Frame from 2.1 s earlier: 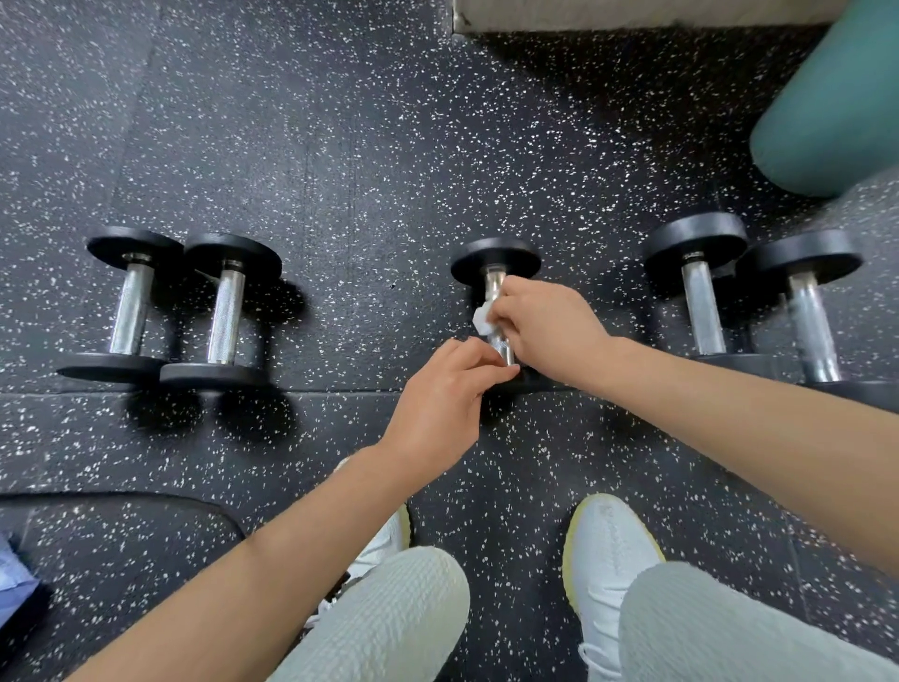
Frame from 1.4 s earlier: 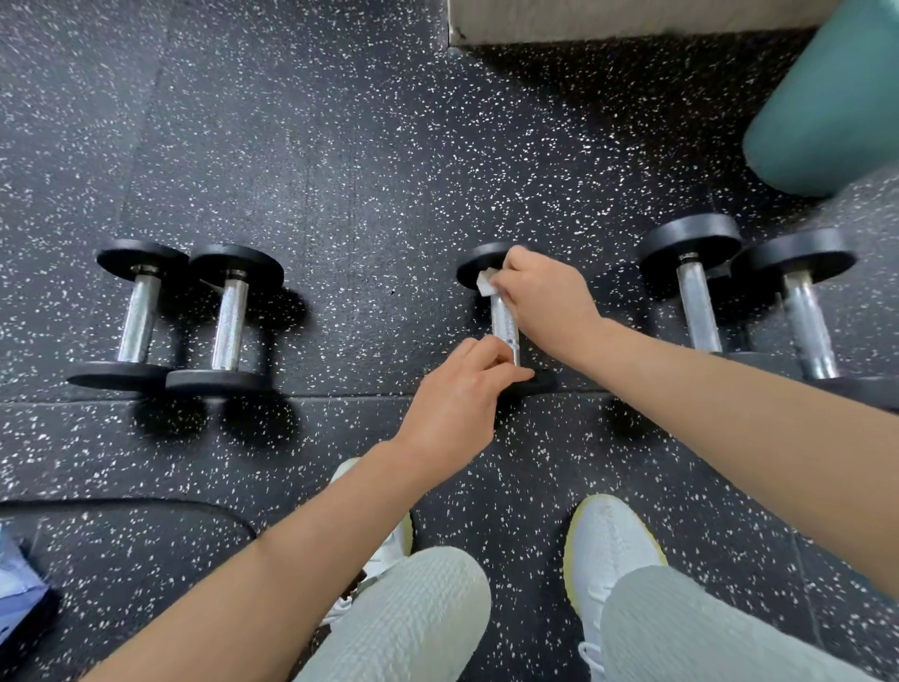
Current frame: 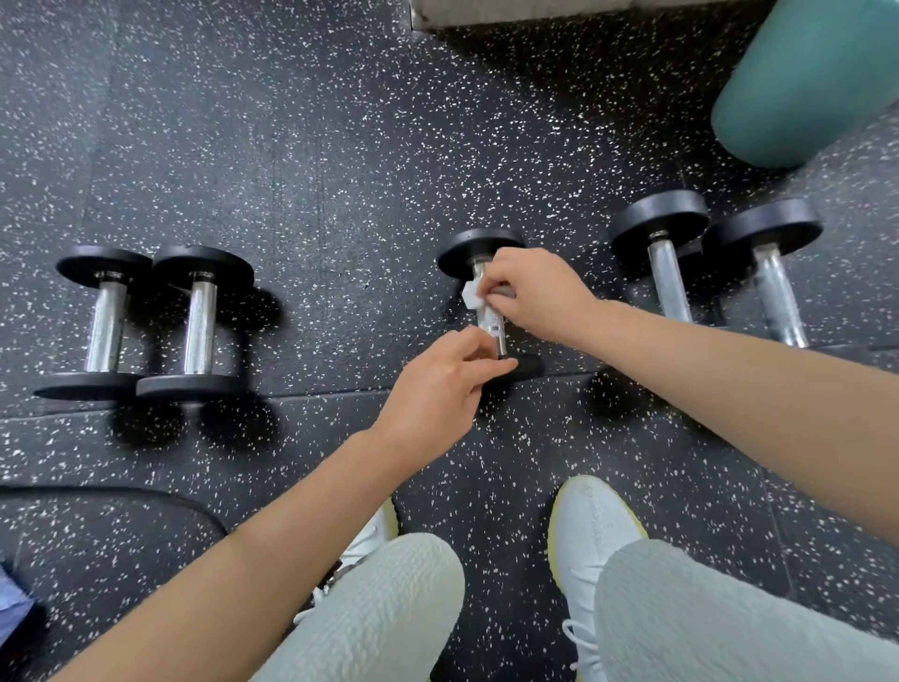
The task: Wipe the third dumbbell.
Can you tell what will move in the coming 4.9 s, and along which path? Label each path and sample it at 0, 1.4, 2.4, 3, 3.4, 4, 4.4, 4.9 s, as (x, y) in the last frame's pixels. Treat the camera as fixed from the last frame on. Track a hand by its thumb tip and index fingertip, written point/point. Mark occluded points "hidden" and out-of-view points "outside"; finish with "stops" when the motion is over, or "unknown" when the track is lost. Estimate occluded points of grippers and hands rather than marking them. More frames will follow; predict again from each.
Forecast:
white wet wipe: (473, 294) (489, 305) (495, 293) (501, 283) (495, 267) (506, 290) (513, 272) (516, 273)
black dumbbell with chrome handle: (489, 308) (505, 307) (507, 306) (514, 304) (514, 304) (522, 304) (528, 302) (532, 301)
left hand: (467, 382)/(510, 361) (489, 383)/(520, 362) (495, 374)/(520, 358) (483, 378)/(530, 355) (487, 375)/(527, 360) (488, 375)/(544, 353) (511, 379)/(547, 361) (508, 380)/(554, 359)
right hand: (492, 298)/(481, 304) (509, 304)/(495, 311) (518, 295)/(503, 299) (520, 287)/(510, 293) (528, 289)/(521, 291) (526, 290)/(522, 297) (540, 281)/(525, 284) (541, 278)/(524, 285)

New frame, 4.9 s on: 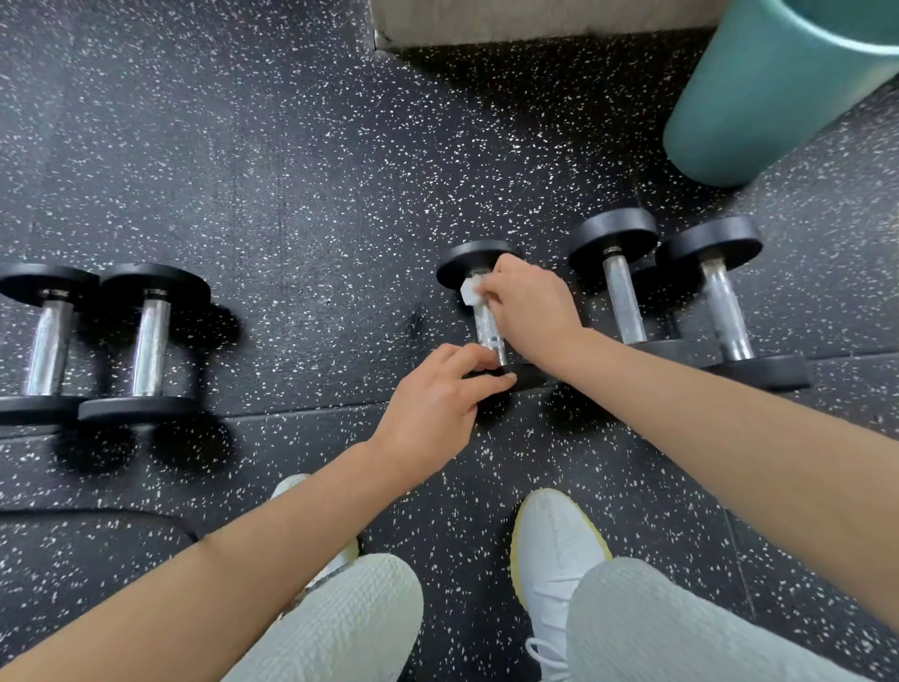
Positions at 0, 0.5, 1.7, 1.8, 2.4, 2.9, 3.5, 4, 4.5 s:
white wet wipe: (472, 290) (478, 296) (496, 343) (492, 324) (499, 312) (503, 302) (515, 302) (519, 288) (525, 292)
black dumbbell with chrome handle: (486, 318) (490, 318) (503, 313) (507, 314) (514, 313) (518, 313) (529, 313) (530, 316) (540, 314)
left hand: (464, 396)/(509, 374) (466, 399)/(507, 377) (492, 408)/(523, 371) (494, 408)/(525, 372) (501, 414)/(535, 373) (497, 404)/(540, 370) (515, 393)/(554, 359) (520, 380)/(522, 362) (533, 379)/(532, 360)
right hand: (496, 294)/(480, 301) (498, 298)/(486, 304) (518, 342)/(505, 350) (515, 319)/(498, 327) (518, 308)/(505, 315) (523, 301)/(509, 309) (534, 299)/(523, 304) (545, 292)/(536, 299) (551, 287)/(532, 295)

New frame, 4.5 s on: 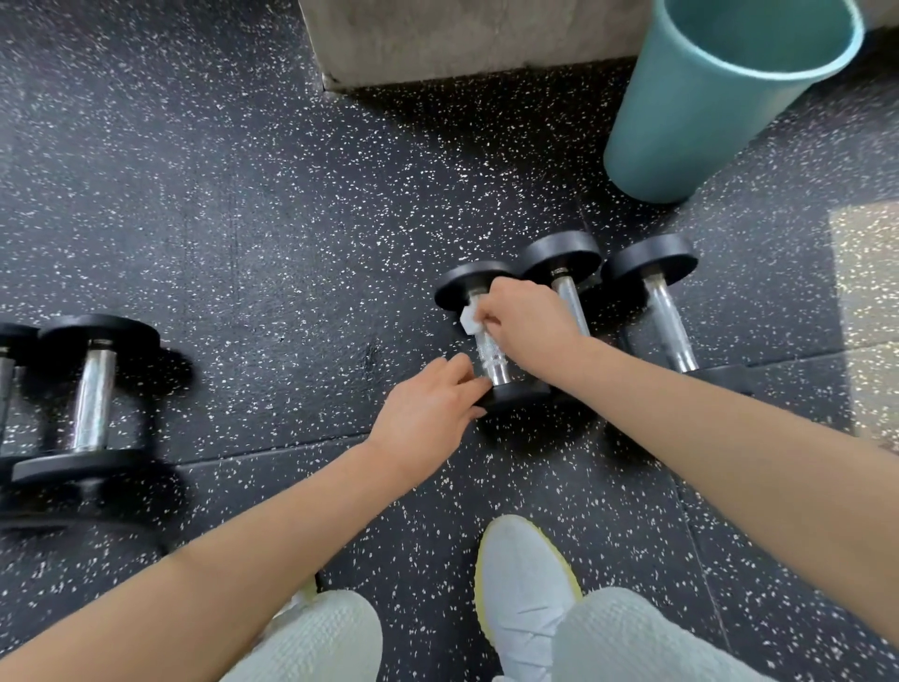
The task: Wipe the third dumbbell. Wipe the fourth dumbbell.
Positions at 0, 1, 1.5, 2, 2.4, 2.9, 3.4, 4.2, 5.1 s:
white wet wipe: (471, 319) hidden hidden outside (44, 397) outside outside (40, 424) (46, 431)
black dumbbell with chrome handle: (94, 401) (94, 401) (94, 401) (94, 401) (86, 401) (87, 394) (103, 397) (111, 386) (113, 391)
left hand: (480, 406)/(480, 387) outside unknown

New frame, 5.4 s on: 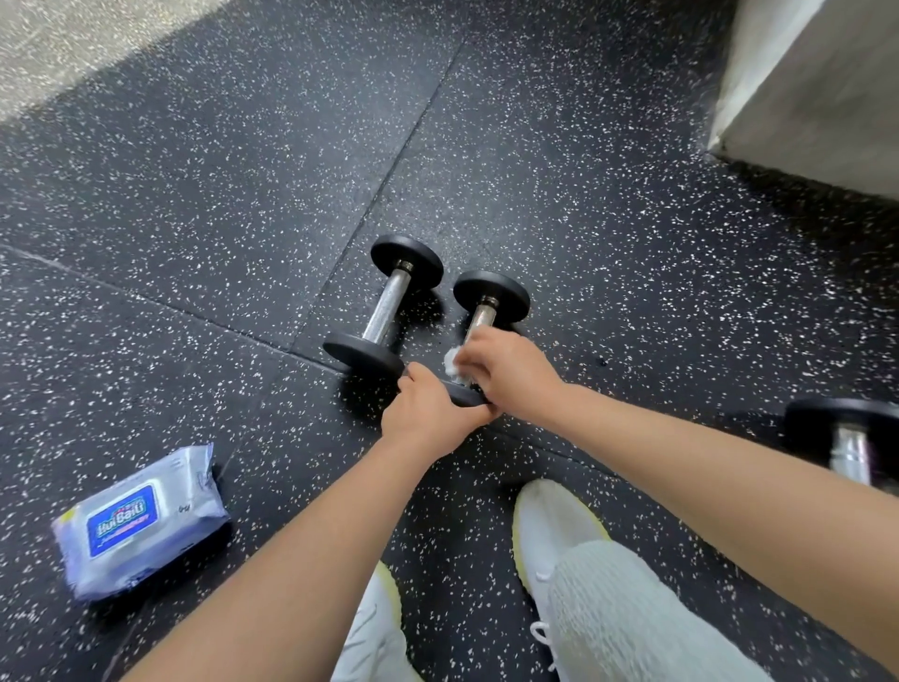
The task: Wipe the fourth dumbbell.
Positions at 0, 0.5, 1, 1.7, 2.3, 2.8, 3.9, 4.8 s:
white wet wipe: (454, 363) (470, 332) (467, 341) (482, 306) (479, 342) (476, 358) (495, 348) (497, 356)
black dumbbell with chrome handle: (475, 339) (473, 341) (477, 345) (481, 348) (489, 348) (492, 346) (508, 354) (512, 353)
left hand: (499, 410)/(420, 379) (502, 409)/(421, 377) (495, 397)/(430, 376) (504, 400)/(429, 366) (503, 407)/(445, 366) (504, 406)/(442, 360) (538, 423)/(453, 357) (534, 420)/(454, 362)
right hand: (467, 365)/(461, 369) (496, 366)/(482, 352) (496, 371)/(492, 365) (502, 321)/(497, 322) (492, 350)/(496, 357) (490, 365)/(489, 368) (507, 355)/(499, 355) (509, 362)/(504, 362)

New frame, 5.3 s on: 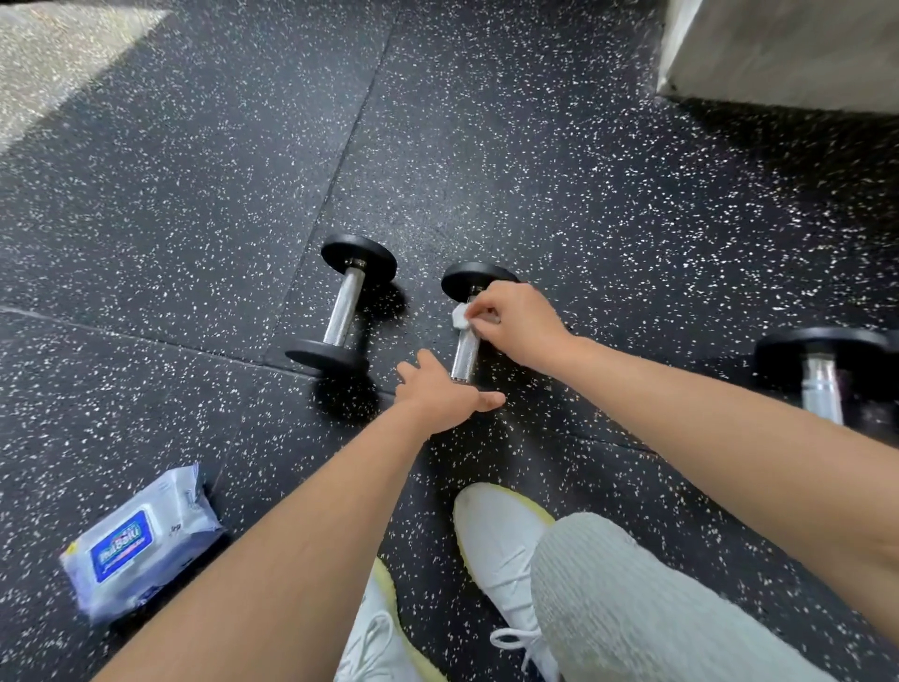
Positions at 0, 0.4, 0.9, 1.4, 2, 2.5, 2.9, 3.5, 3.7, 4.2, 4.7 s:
white wet wipe: (461, 316) (456, 333) (461, 326) (462, 338) (476, 305) (481, 304) (482, 316) (489, 308) (479, 368) (485, 374) (485, 374)
black dumbbell with chrome handle: (469, 336) (472, 335) (472, 335) (477, 335) (484, 338) (486, 338) (490, 339) (498, 341) (495, 338) (503, 339) (503, 338)
left hand: (500, 398)/(420, 351) (506, 399)/(425, 350) (488, 396)/(425, 349) (503, 401)/(425, 351) (517, 402)/(442, 346) (508, 398)/(436, 350) (523, 402)/(436, 354) (527, 402)/(449, 353) (515, 402)/(447, 354) (533, 405)/(449, 359) (523, 404)/(453, 355)
right hand: (472, 323)/(467, 320) (467, 339)/(463, 337) (472, 329)/(469, 329) (473, 342)/(469, 342) (485, 310)/(483, 312) (492, 309)/(495, 316) (498, 320)/(497, 325) (501, 312)/(499, 318) (493, 372)/(487, 372) (498, 380)/(495, 380) (498, 380)/(493, 381)

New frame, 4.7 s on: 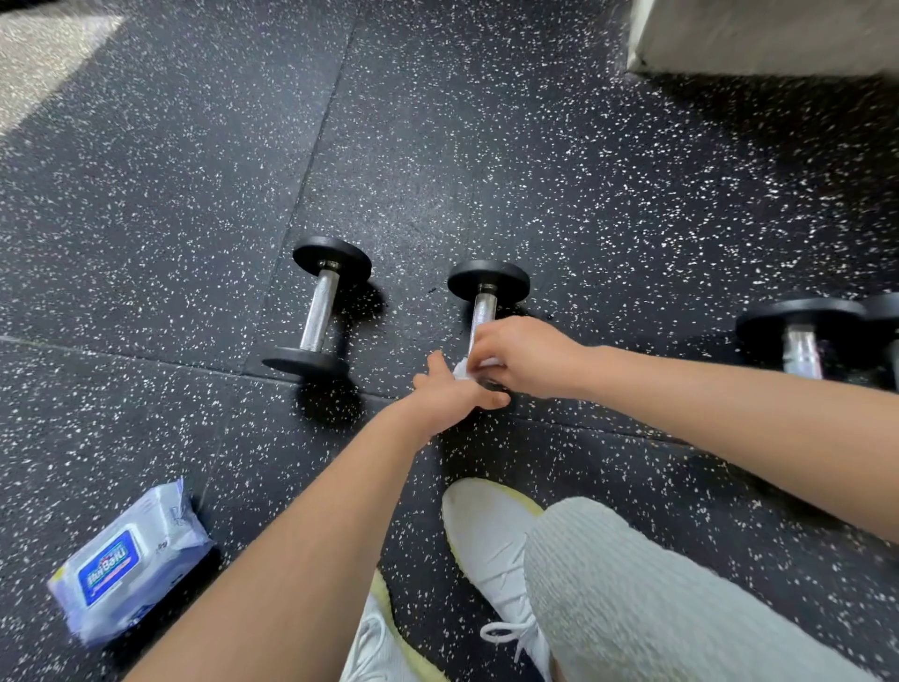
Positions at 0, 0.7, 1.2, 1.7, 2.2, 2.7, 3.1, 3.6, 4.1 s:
white wet wipe: (464, 370) (477, 311) (482, 313) (490, 336) (499, 357) (510, 359) (521, 348) (522, 367) (529, 330)
black dumbbell with chrome handle: (480, 332) (490, 339) (494, 343) (501, 337) (514, 337) (524, 338) (537, 339) stops
left hand: (503, 397)/(433, 352) (521, 398)/(435, 359) (528, 405)/(439, 355) (534, 390)/(450, 361) (547, 396)/(469, 366) (557, 391)/(476, 357) (583, 399)/(492, 369) stops
right hand: (477, 375)/(472, 376) (490, 313)/(485, 315) (491, 316)/(487, 319) (504, 341)/(499, 343) (511, 365)/(504, 362) (527, 367)/(516, 365) (535, 352)/(526, 354) (533, 369)/(525, 371) (540, 335)/(538, 339)

